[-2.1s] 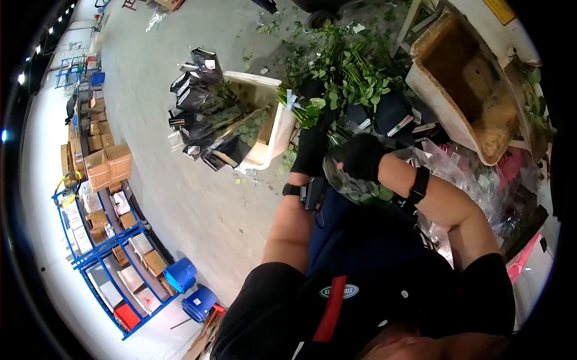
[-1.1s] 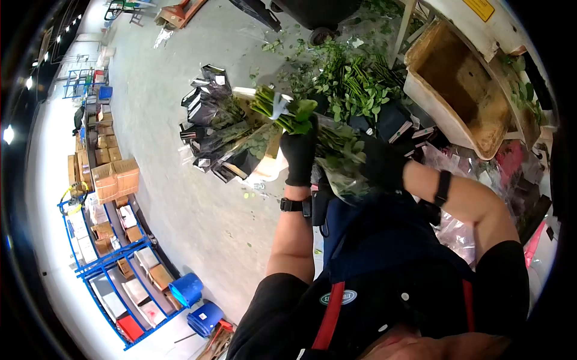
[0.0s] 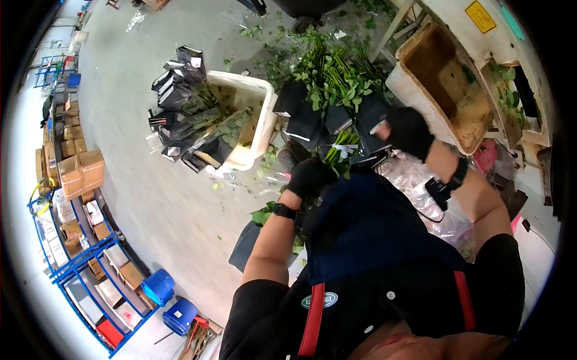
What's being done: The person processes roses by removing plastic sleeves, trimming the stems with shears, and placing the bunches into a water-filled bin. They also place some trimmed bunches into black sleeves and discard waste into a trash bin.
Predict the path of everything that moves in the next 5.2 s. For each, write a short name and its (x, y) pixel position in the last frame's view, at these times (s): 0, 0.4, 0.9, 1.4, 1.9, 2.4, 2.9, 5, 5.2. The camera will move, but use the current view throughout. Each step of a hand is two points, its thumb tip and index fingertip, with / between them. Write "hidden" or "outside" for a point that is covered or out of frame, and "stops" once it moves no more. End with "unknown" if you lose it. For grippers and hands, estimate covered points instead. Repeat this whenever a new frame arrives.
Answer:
rose bunch with black wrap: (302, 193) (308, 193) (317, 191) (298, 184) (323, 82) (286, 116) stops
rose bunch with black wrap: (219, 142) (219, 142) (219, 142) (219, 142) (219, 142) (219, 142) (219, 142) (274, 155) (264, 148)
clear plastic sleeve: (215, 147) (215, 147) (215, 147) (215, 147) (215, 147) (215, 147) (215, 147) (276, 154) (267, 148)
pale blue stem tie: (343, 148) (350, 163) (366, 152) (450, 78) hidden hidden hidden hidden hidden
left hand: (335, 179)/(327, 174) (342, 179)/(331, 175) (353, 173)/(341, 170) (317, 164)/(309, 161) (305, 55)/(297, 49) (252, 142)/(252, 134) (194, 185)/(195, 185) (247, 159)/(247, 155) (218, 117)/(225, 120)
right hand: (379, 131)/(389, 123) (434, 91)/(437, 87) (369, 150)/(372, 145) (452, 91)/(458, 75) (337, 124)/(337, 118) (287, 121)/(291, 120) (227, 137)/(234, 134) (286, 161)/(286, 155) (286, 158)/(285, 153)

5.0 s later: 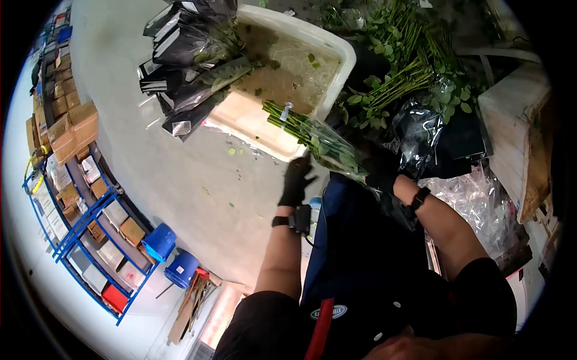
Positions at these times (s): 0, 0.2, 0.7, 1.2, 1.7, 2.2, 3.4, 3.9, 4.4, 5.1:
rose bunch with black wrap: (338, 153) (344, 163) (450, 210) (524, 256) (535, 243) (530, 261) (528, 271) (534, 278) (506, 261) (514, 197)
clear plastic sleeve: (343, 155) (352, 168) (463, 239) (510, 287) (480, 220) (497, 292) hidden hidden hidden (465, 269)
left hand: (309, 168)/(305, 155) (284, 113)/(295, 115) (477, 156)/(487, 125) unknown
right hand: (365, 180)/(364, 168) (384, 200)/(381, 189) (487, 249)/(491, 229) unknown

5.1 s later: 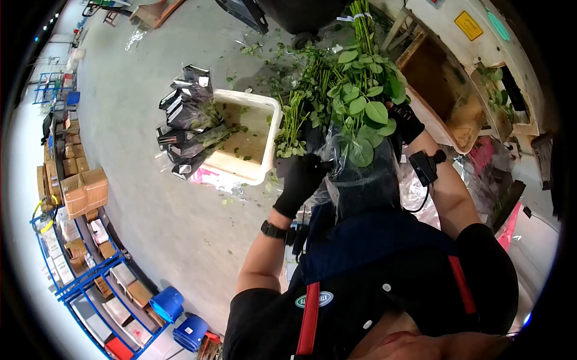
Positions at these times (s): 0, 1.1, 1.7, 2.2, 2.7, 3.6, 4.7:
rose bunch with black wrap: (363, 112) (434, 107) (416, 111) (401, 154) (375, 136) (295, 105) hidden
pale blue stem tie: (359, 16) (411, 26) (434, 85) (418, 96) (405, 106) hidden hidden
left hand: (326, 168)/(322, 166) (396, 128)/(397, 119) (402, 141)/(398, 130) (387, 178)/(380, 169) (369, 160)/(360, 150) (310, 132)/(305, 122) (256, 169)/(263, 169)
right hand: (380, 99)/(371, 97) (429, 125)/(426, 122) (438, 77)/(438, 76) (415, 123)/(420, 115) (413, 92)/(414, 88) (404, 93)/(402, 78) (235, 101)/(236, 94)

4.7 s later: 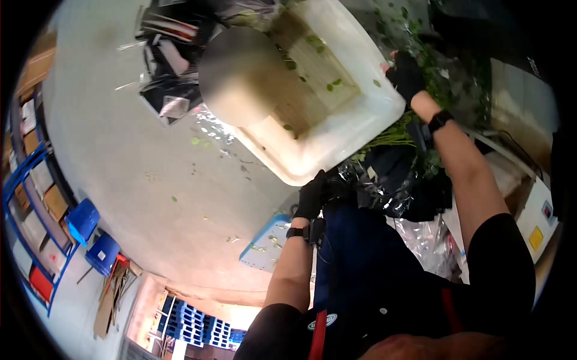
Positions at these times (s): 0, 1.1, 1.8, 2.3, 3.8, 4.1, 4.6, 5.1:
rose bunch with black wrap: hidden (453, 217) (422, 169) (422, 169) hidden hidden hidden hidden
rose bunch with black wrap: hidden hidden hidden hidden (389, 99) (397, 107) (390, 150) (442, 224)
white plastic water bin: (311, 90) (311, 90) (296, 105) (266, 120) (271, 120) stops
clear plastic sleeve: hidden hidden hidden hidden (412, 115) (421, 125) (411, 168) (445, 245)
left hand: (323, 178)/(327, 179) (352, 169)/(363, 167) (321, 164)/(326, 160) (277, 187)/(279, 189) (289, 53)/(283, 47) (298, 56)/(289, 48) (376, 148)/(385, 142) (434, 241)/(435, 233)
right hand: (385, 65)/(393, 56) (495, 170)/(497, 161) (415, 183)/(417, 167) (425, 168)/(426, 164) (454, 145)/(449, 140) (464, 160)/(463, 149) (428, 207)/(422, 202) (463, 225)/(470, 197)

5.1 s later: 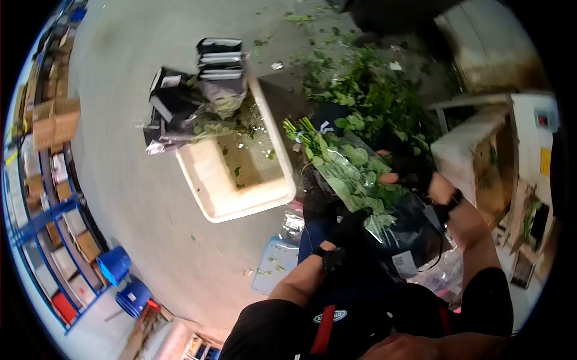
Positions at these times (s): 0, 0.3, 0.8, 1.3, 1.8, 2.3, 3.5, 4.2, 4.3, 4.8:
rose bunch with black wrap: (365, 187) (402, 218) (457, 250) (464, 248) (432, 231) (432, 248) (472, 257) (471, 288) (457, 281) (358, 292)
clear plastic sleeve: (383, 211) (386, 227) (407, 257) (406, 279) (413, 284) (410, 225) (444, 202) (440, 263) hidden hidden
pale blue stem tie: (299, 137) (366, 160) (482, 195) (483, 206) (440, 178) (460, 189) (499, 232) (505, 251) (490, 247) (405, 264)
left hand: (367, 210)/(371, 203) (370, 205)/(365, 183) (476, 215)/(483, 204) (480, 220)/(481, 216) (445, 183)/(444, 180) (459, 197)/(458, 189) (503, 239)/(496, 227) (497, 271)/(499, 258) (483, 266)/(485, 253) (398, 285)/(392, 273)
right hand: (391, 179)/(386, 147) (420, 230)/(416, 203) (475, 247)/(481, 237) (460, 310)/(461, 307) (461, 316)/(462, 317) (470, 261)/(481, 244) (462, 259)/(458, 255) (453, 266)/(462, 259) (470, 264)/(465, 258) (470, 258)/(476, 252)

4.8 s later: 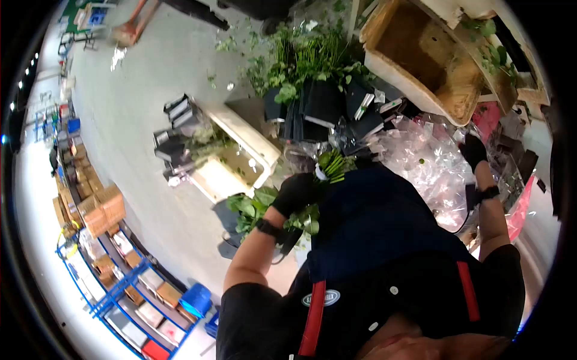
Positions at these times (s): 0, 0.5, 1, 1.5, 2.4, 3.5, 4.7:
rose bunch with black wrap: (275, 205) (280, 196) (246, 171) (312, 78) (358, 91) stops
rose bunch in clear sleeve: (185, 117) (185, 117) (185, 117) (185, 117) (181, 123) (207, 119) (293, 157)
left hand: (322, 192)/(314, 184) (348, 164)/(338, 164) (283, 140)/(275, 141) (299, 53)/(289, 37) (237, 193)/(241, 192) (181, 158)/(183, 157) (239, 147)/(237, 137)
right hand: (458, 144)/(464, 134) (356, 142)/(357, 136) (427, 160)/(439, 135) (355, 101)/(355, 83) (177, 115)/(173, 110) (204, 113)/(206, 106) (359, 88)/(356, 77)

